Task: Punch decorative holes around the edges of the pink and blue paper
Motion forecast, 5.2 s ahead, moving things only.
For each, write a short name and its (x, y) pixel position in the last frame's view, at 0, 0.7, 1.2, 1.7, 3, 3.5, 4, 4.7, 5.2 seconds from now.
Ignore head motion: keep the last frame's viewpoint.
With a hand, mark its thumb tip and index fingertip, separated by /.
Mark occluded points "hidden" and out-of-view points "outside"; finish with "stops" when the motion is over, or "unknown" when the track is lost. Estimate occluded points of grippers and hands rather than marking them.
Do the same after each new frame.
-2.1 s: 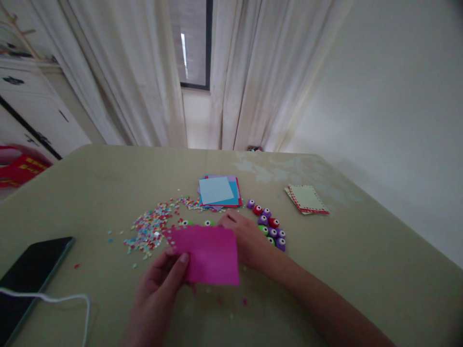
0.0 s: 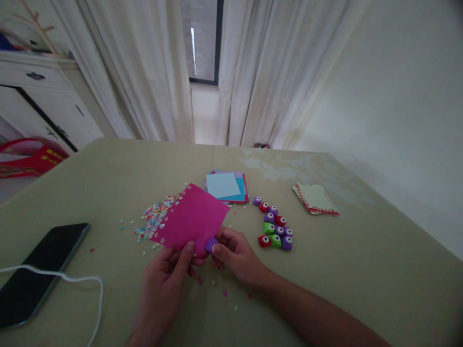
pink paper sheet: (192, 219) (203, 223) (205, 225) (204, 223) (179, 218) (182, 221) (187, 221) (181, 223) (182, 226)
purple craft punch: (211, 246) (213, 255) (211, 254) (211, 251) (235, 223) (233, 228) stops
purple craft punch: (258, 201) (258, 201) (258, 201) (258, 201) (258, 201) (258, 201) (254, 206) (227, 224) (219, 235)
left hand: (200, 241)/(196, 252) (203, 244)/(201, 255) (203, 245)/(203, 254) (202, 247)/(204, 252) (191, 237)/(188, 254) (193, 242)/(189, 253) (203, 246)/(198, 251) (198, 244)/(197, 254) (203, 245)/(202, 253)
right hand: (213, 247)/(207, 247) (207, 255)/(204, 253) (207, 253)/(205, 254) (208, 252)/(205, 255) (230, 224)/(227, 222) (225, 230)/(226, 229) (253, 207)/(248, 199) (223, 230)/(221, 216) (207, 250)/(218, 230)

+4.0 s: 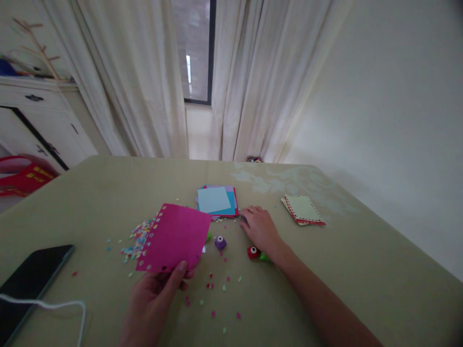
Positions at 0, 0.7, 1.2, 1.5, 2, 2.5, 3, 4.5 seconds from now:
pink paper sheet: (176, 237) (169, 239) (170, 242) (173, 247) (183, 247) (182, 251) (185, 261) (169, 247)
purple craft punch: (244, 219) (214, 239) (206, 249) (204, 252) (204, 254) (202, 258) (206, 261) (224, 239)
left hand: (190, 262)/(187, 269) (186, 260)/(186, 272) (190, 261)/(190, 270) (191, 264)/(192, 273) (191, 266)/(192, 273) (192, 267)/(197, 266) (193, 269)/(192, 268) (182, 261)/(183, 274)
right hand: (243, 220)/(238, 212) (211, 245)/(209, 231) (194, 266)/(206, 245) (190, 272)/(201, 245) (197, 259)/(195, 255) (195, 262)/(197, 265) (193, 267)/(192, 261) (223, 238)/(219, 230)

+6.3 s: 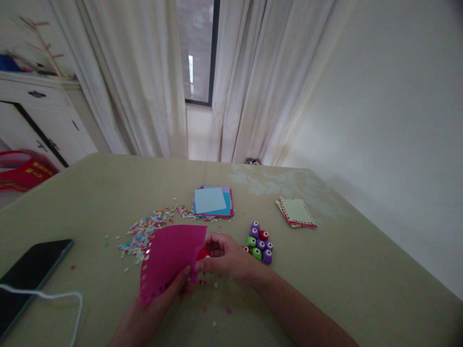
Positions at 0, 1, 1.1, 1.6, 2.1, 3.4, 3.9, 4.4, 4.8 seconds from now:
pink paper sheet: (172, 256) (182, 238) (184, 241) (185, 241) (186, 242) (162, 233) (162, 242) (169, 240) (170, 239)
red craft punch: (203, 255) (198, 258) (198, 259) (198, 258) (198, 260) (219, 230) stops
red craft punch: (246, 250) (246, 250) (246, 250) (246, 250) (246, 250) (246, 250) (228, 242) (199, 254) (200, 246)
left hand: (186, 269)/(186, 267) (189, 263)/(187, 271) (189, 263)/(185, 275) (189, 264)/(185, 277) (188, 265)/(185, 278) (176, 254)/(175, 269) (174, 255)/(176, 263) (180, 255)/(176, 278) (181, 256)/(177, 274)
right hand: (194, 271)/(200, 254) (194, 266)/(193, 267) (194, 267)/(192, 266) (194, 267)/(191, 268) (194, 266)/(193, 269) (230, 223)/(227, 222) (226, 251)/(226, 244) (186, 271)/(195, 248) (197, 254)/(199, 243)

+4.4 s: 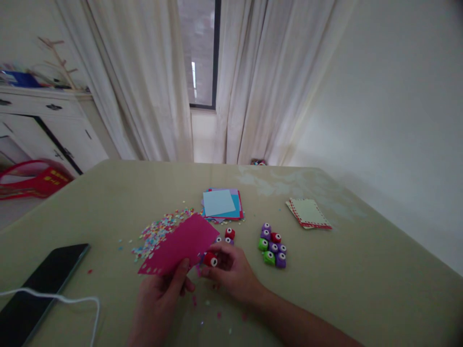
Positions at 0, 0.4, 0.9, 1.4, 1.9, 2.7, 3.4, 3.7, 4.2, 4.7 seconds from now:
pink paper sheet: (181, 245) (182, 244) (186, 247) (187, 250) (185, 248) (193, 249) (191, 252) (194, 240) (186, 245) (188, 251)
left hand: (192, 260)/(189, 284) (193, 261)/(190, 279) (195, 262)/(192, 280) (198, 261)/(194, 283) (197, 262)/(194, 276) (201, 267)/(199, 274) (200, 269)/(198, 277) (197, 262)/(195, 274) (199, 266)/(194, 277) (203, 267)/(196, 277)
right hand: (199, 276)/(207, 253) (209, 259)/(210, 247) (208, 267)/(209, 253) (208, 267)/(210, 253) (205, 274)/(205, 256) (208, 262)/(205, 266) (207, 269)/(203, 269) (211, 271)/(206, 249) (209, 267)/(206, 262) (206, 266)/(206, 267)

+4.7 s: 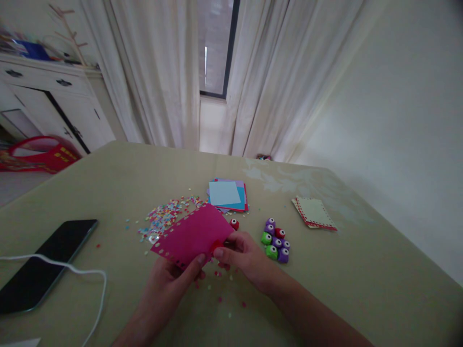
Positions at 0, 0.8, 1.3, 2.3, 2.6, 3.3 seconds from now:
pink paper sheet: (194, 236) (191, 242) (191, 230) (221, 253) (221, 252) (220, 272)
red craft punch: (216, 248) (215, 251) (211, 254) (237, 283) (241, 283) (248, 288)
left hand: (208, 254)/(200, 262) (207, 254)/(199, 264) (204, 251)/(198, 262) (230, 277)/(223, 286) (229, 276)/(220, 289) (236, 294)/(229, 288)
right hand: (213, 253)/(211, 253) (212, 256)/(208, 256) (205, 271)/(203, 251) (230, 301)/(231, 279) (236, 299)/(233, 286) (239, 285)/(230, 270)

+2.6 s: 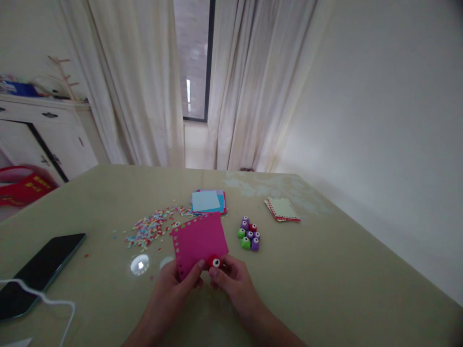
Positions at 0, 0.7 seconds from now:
pink paper sheet: (200, 243) (200, 260)
red craft punch: (214, 262) (223, 271)
left hand: (205, 259)/(199, 274) (211, 272)/(208, 275)

